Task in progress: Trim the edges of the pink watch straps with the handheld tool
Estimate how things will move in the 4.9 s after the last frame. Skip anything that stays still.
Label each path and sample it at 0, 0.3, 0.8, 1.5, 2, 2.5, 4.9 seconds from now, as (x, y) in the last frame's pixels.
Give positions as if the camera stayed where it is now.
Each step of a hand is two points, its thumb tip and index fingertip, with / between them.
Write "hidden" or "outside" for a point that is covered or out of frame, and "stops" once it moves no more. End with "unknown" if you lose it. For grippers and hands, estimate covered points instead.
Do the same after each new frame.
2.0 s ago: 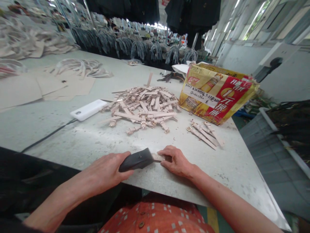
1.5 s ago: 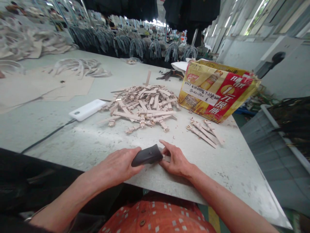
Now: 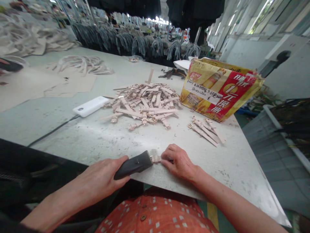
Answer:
black handheld trimmer: (134, 165) (141, 163) (141, 160) (141, 160) (137, 158) (138, 157) (153, 149)
pink buckled strap: (159, 159) (161, 159) (160, 159) (160, 159) (159, 157) (160, 157) (169, 151)
left hand: (127, 175)/(127, 174) (132, 173)/(134, 167) (134, 169)/(132, 169) (132, 170)/(133, 166) (131, 167)/(130, 165) (132, 167)/(131, 166) (145, 157)/(143, 154)
right hand: (160, 161)/(160, 160) (157, 161)/(157, 162) (160, 160)/(157, 163) (160, 160)/(157, 160) (159, 160)/(158, 162) (161, 158)/(160, 162) (168, 155)/(165, 150)

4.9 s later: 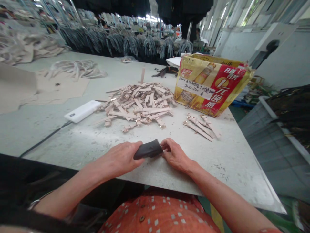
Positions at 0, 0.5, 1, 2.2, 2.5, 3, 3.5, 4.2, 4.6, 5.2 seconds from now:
black handheld trimmer: (148, 150) (137, 150) (136, 151) (133, 156) (134, 157) (131, 158) (145, 154) (142, 155) (152, 149) (154, 147)
pink buckled strap: (165, 150) (161, 153) (158, 152) (206, 125) stops
pink buckled strap: (159, 121) (159, 121) (159, 121) (159, 124) (163, 145) (160, 149) (165, 150) (163, 150) (168, 149) (169, 147)
left hand: (140, 158)/(138, 155) (132, 159)/(131, 158) (132, 160)/(132, 159) (131, 166)/(127, 162) (131, 167)/(127, 162) (129, 169)/(126, 166) (138, 164)/(137, 164) (135, 164)/(134, 163) (146, 157)/(144, 155) (147, 156)/(145, 155)
right hand: (165, 154)/(161, 149) (163, 158)/(162, 154) (157, 156)/(156, 153) (157, 128)/(159, 124) (160, 151)/(159, 152) (166, 149)/(160, 149) (163, 153)/(159, 152) stops

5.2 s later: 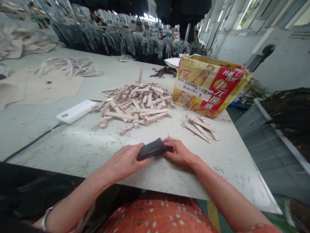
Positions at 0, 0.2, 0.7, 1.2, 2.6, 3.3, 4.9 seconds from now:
black handheld trimmer: (152, 150) (140, 147) (132, 162) (134, 167) (136, 165) (138, 162) hidden
pink buckled strap: (168, 150) (158, 150) (158, 160) (158, 162) (160, 161) (162, 160) (166, 158)
left hand: (145, 159)/(142, 158) (136, 156)/(133, 155) (126, 173)/(123, 173) (127, 179)/(127, 173) (130, 175)/(130, 172) (132, 172)/(131, 171) unknown
right hand: (161, 154)/(157, 154) (159, 153)/(157, 154) (161, 162)/(160, 162) (158, 164)/(157, 163) (162, 163)/(158, 161) (162, 162)/(157, 161) (167, 160)/(156, 147)

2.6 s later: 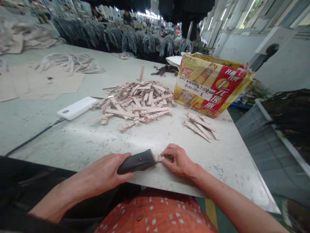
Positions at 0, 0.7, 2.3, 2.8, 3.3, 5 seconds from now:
black handheld trimmer: (137, 162) (140, 159) hidden (136, 155) (147, 150) hidden
pink buckled strap: (161, 159) (163, 158) (167, 156) (160, 158) (161, 158) (201, 128)
right hand: (162, 161)/(159, 159) (163, 160)/(158, 159) (168, 158)/(157, 145) (166, 158)/(156, 146) (166, 159)/(157, 145) (145, 117)/(146, 111)

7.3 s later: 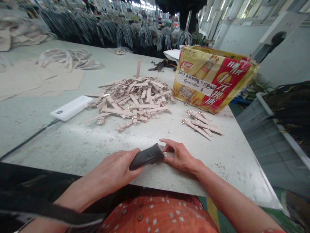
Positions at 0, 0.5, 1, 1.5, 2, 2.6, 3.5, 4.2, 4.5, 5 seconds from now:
black handheld trimmer: (147, 157) (141, 151) (149, 151) (130, 161) (137, 167) (139, 165) (140, 156) (139, 153) (122, 157) (123, 162)
pink buckled strap: (168, 155) (162, 155) (169, 153) (156, 161) (160, 162) (161, 162) (164, 159) (162, 158) (190, 124) hidden
left hand: (139, 167)/(137, 168) (137, 163)/(133, 163) (143, 161)/(139, 161) (125, 172)/(121, 172) (130, 179)/(128, 179) (133, 176)/(132, 176) (135, 167)/(133, 166) (135, 164)/(132, 164) (119, 169)/(116, 168) (118, 174)/(117, 173)
right hand: (164, 160)/(157, 141) (166, 160)/(157, 138) (164, 158)/(157, 141) (163, 158)/(162, 163) (159, 165)/(157, 166) (158, 164)/(158, 165) (161, 166)/(157, 152) (166, 164)/(157, 150) (187, 127)/(185, 121) (155, 114)/(149, 112)

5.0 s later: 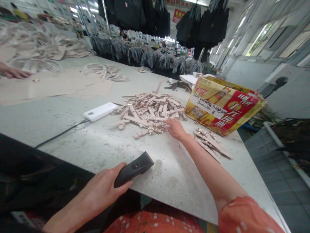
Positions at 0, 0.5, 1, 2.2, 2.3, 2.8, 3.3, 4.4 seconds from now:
black handheld trimmer: (135, 169) (134, 170) (142, 176) (154, 171) (154, 170) (153, 171) (153, 171) (157, 166)
pink buckled strap: (167, 124) (167, 148) (169, 169) (173, 172) (174, 172) (174, 172) (177, 171) (178, 172)
left hand: (130, 180)/(127, 179) (129, 182)/(126, 181) (137, 188)/(133, 187) (146, 182)/(144, 180) (147, 181)/(144, 179) (147, 181)/(145, 180) (146, 182)/(145, 181) (151, 177)/(147, 176)
right hand: (168, 128)/(162, 124) (167, 150)/(164, 149) (169, 174)/(166, 171) (176, 174)/(170, 173) (175, 175)/(170, 172) (171, 171)/(170, 176) (172, 163)/(175, 170) (175, 175)/(172, 173)

